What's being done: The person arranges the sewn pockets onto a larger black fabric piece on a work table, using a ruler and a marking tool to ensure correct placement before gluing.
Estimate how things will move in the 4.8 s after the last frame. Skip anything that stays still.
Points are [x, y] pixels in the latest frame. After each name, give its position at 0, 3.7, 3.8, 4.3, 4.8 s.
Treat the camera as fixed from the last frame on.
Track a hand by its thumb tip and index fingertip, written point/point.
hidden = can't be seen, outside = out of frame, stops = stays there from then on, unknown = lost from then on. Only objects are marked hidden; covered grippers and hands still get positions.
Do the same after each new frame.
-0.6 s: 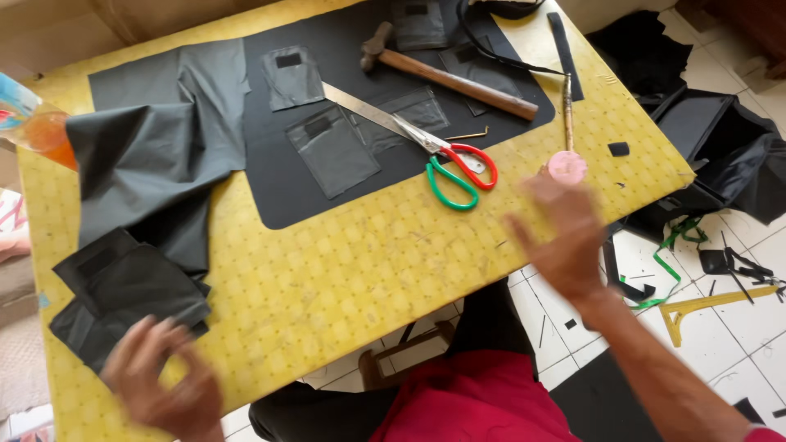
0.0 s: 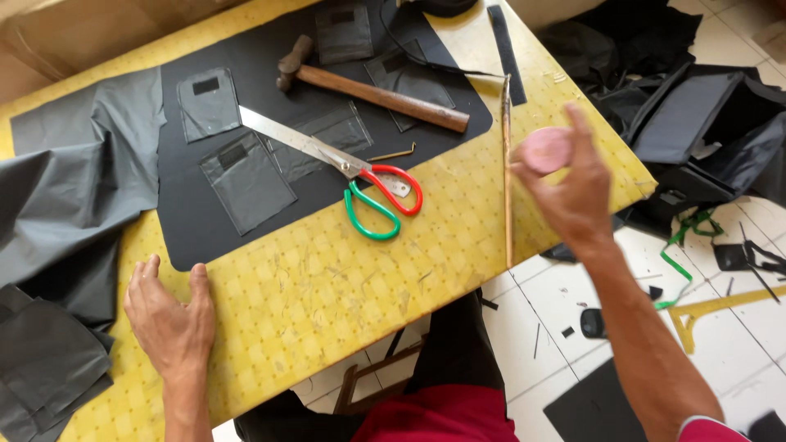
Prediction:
glue jar with pink lid: [543, 152] [551, 133] stops
short black strip: [506, 54] [602, 13] [589, 9] [564, 6] hidden
wooden glue brush: [507, 172] [541, 108] [526, 115] [500, 80] [488, 86]
left hand: [197, 271]/[153, 259] [187, 257]/[153, 241] [192, 243]/[159, 240] [486, 174]/[489, 155] [459, 188]/[472, 169]
right hand: [509, 167]/[570, 104] [607, 11]/[602, 13] [593, 10]/[584, 16] outside outside/[595, 3]

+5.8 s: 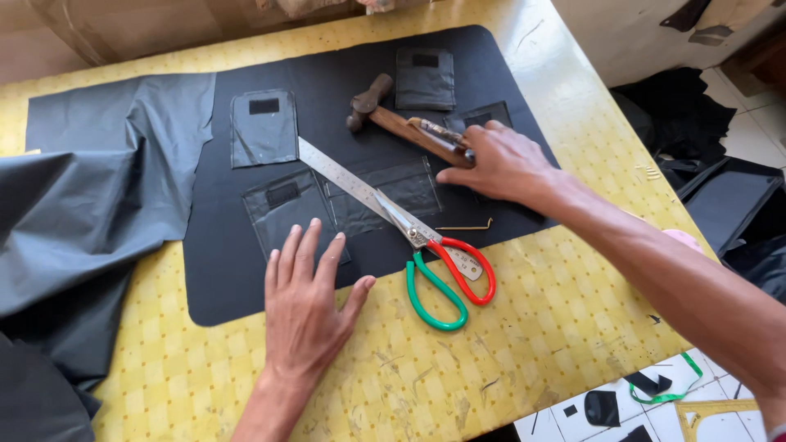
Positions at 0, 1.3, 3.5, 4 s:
wooden glue brush: [445, 136] [534, 92] [582, 143] [582, 143]
hammer: [408, 126] [545, 64] [571, 96] [571, 96]
loose gray fabric sheet: [98, 203] [98, 203] hidden [35, 132]
large black fabric panel: [362, 166] [378, 149] [381, 229] [375, 233]
left hand: [369, 279]/[341, 238] [237, 278]/[186, 261] unknown
right hand: [437, 178]/[471, 156] [540, 110]/[560, 69] [523, 250]/[538, 201] [519, 251]/[535, 201]

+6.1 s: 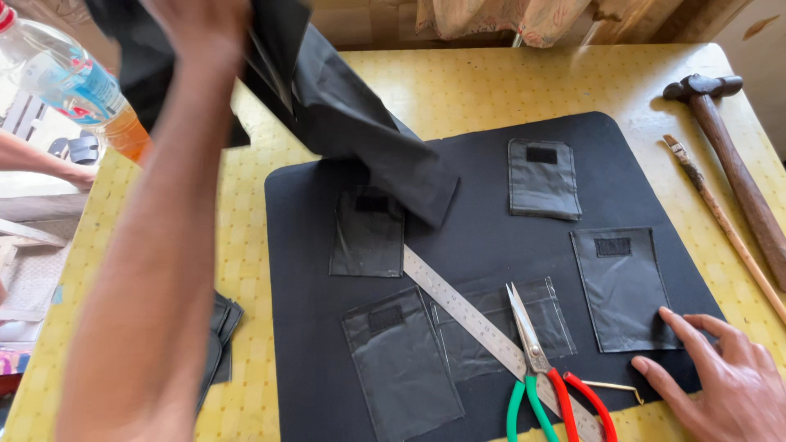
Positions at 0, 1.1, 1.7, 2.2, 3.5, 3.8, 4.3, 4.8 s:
large black fabric panel: [485, 264] [468, 264] [471, 243] [464, 252] [425, 338] stops
red and green scissors: [540, 371] [540, 371] [545, 353] [698, 224] [684, 273] [674, 250] [696, 323] [696, 323]
thin brass marking tool: [613, 386] [613, 386] [613, 386] [613, 386] [613, 386] [613, 386] [613, 386] outside
right hand: [641, 365]/[662, 309] [638, 382]/[657, 324] [546, 421]/[573, 356] [699, 281]/[736, 244] [679, 315]/[725, 285] [699, 298]/[714, 274] [704, 370]/[731, 341] outside

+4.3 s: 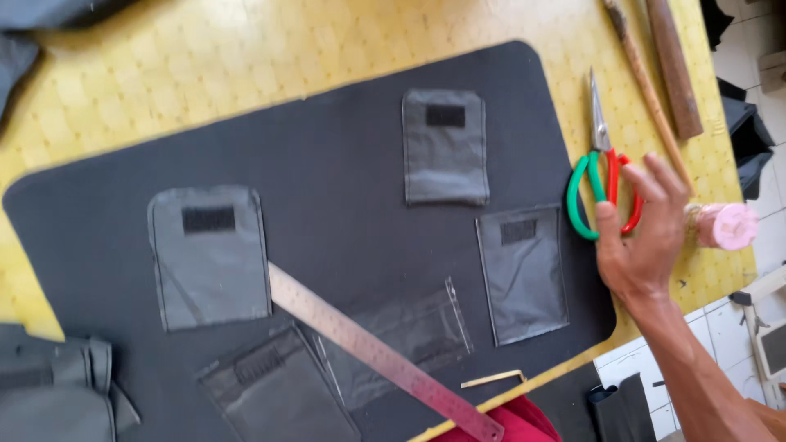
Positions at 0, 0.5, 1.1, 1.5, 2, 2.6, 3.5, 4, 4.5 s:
thin brass marking tool: [494, 378] [475, 404] [638, 268] [638, 289] stops
large gray velcro pocket: [522, 274] [522, 274] [522, 274] [522, 274] [526, 302] [493, 317] [490, 312] [485, 303] [487, 295]
steel ruler: [384, 359] [384, 359] [384, 359] [420, 418] outside stops
left hand: [391, 286]/[388, 278] outside/[402, 431] [431, 402]/[436, 388] [431, 378]/[438, 365] [429, 390]/[440, 375] [440, 362]/[442, 344] [451, 373]/[457, 344] [451, 371]/[458, 342] [458, 365]/[457, 338]
right hand: [603, 204]/[628, 171] [477, 388]/[482, 382] [624, 254]/[626, 251] [547, 335]/[554, 308] [536, 338]/[532, 333] [516, 353]/[510, 350] [572, 307]/[560, 298] [514, 333]/[522, 318] [549, 309]/[534, 301]

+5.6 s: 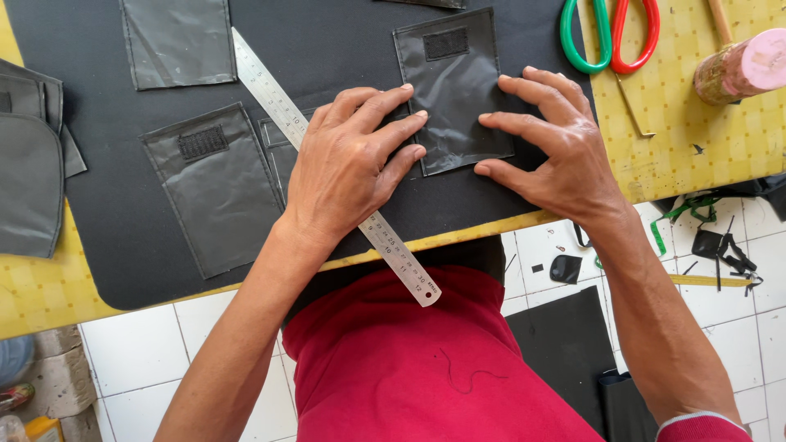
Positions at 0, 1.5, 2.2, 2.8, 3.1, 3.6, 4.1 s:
left hand: [419, 146]/[420, 115] [424, 154]/[418, 112] [419, 148]/[414, 112] [418, 149]/[415, 113] [418, 149]/[416, 113] [423, 148]/[414, 109] [428, 141]/[460, 138]
right hand: [475, 161]/[485, 118] [492, 134]/[490, 106] [491, 132]/[488, 102] [490, 134]/[489, 105] [489, 134]/[490, 107] [548, 95]/[528, 81] [508, 141]/[500, 122]

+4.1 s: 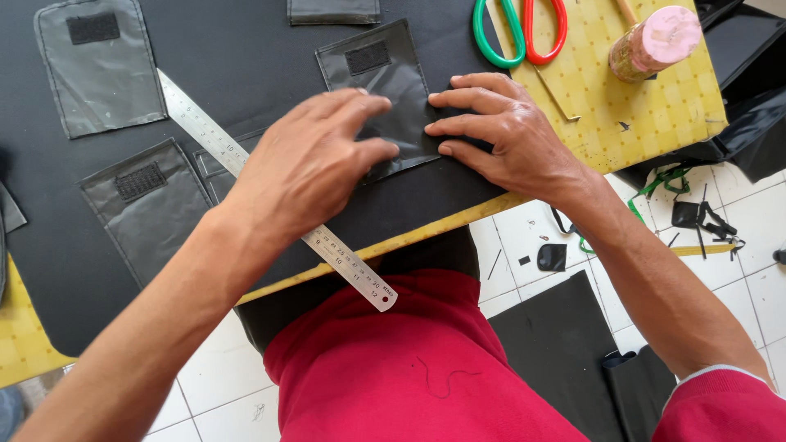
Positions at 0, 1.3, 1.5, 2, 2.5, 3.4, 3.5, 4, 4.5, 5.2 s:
thin brass marking tool: [555, 96] [555, 96] [555, 96] [555, 96] [555, 96] [519, 93] [502, 81] [426, 27] [423, 23] outside
small gray velcro pocket: [334, 11] [334, 11] [334, 11] [334, 11] [334, 11] [334, 11] [334, 11] [334, 11] [334, 11] outside
left hand: [360, 157]/[391, 150] [362, 165]/[397, 154] [360, 164]/[393, 153] [364, 171]/[395, 156] [375, 174]/[390, 153] [370, 169]/[385, 152] [372, 172]/[386, 152] [366, 172]/[391, 152] [369, 139]/[397, 90] [365, 139]/[387, 91]
right hand: [439, 146]/[428, 130] [441, 161]/[430, 131] [441, 155]/[429, 132] [440, 155]/[430, 135] [534, 83]/[539, 52] [503, 85]/[496, 34] [469, 73]/[440, 36] [406, 68]/[408, 39] [405, 71]/[408, 40] outside

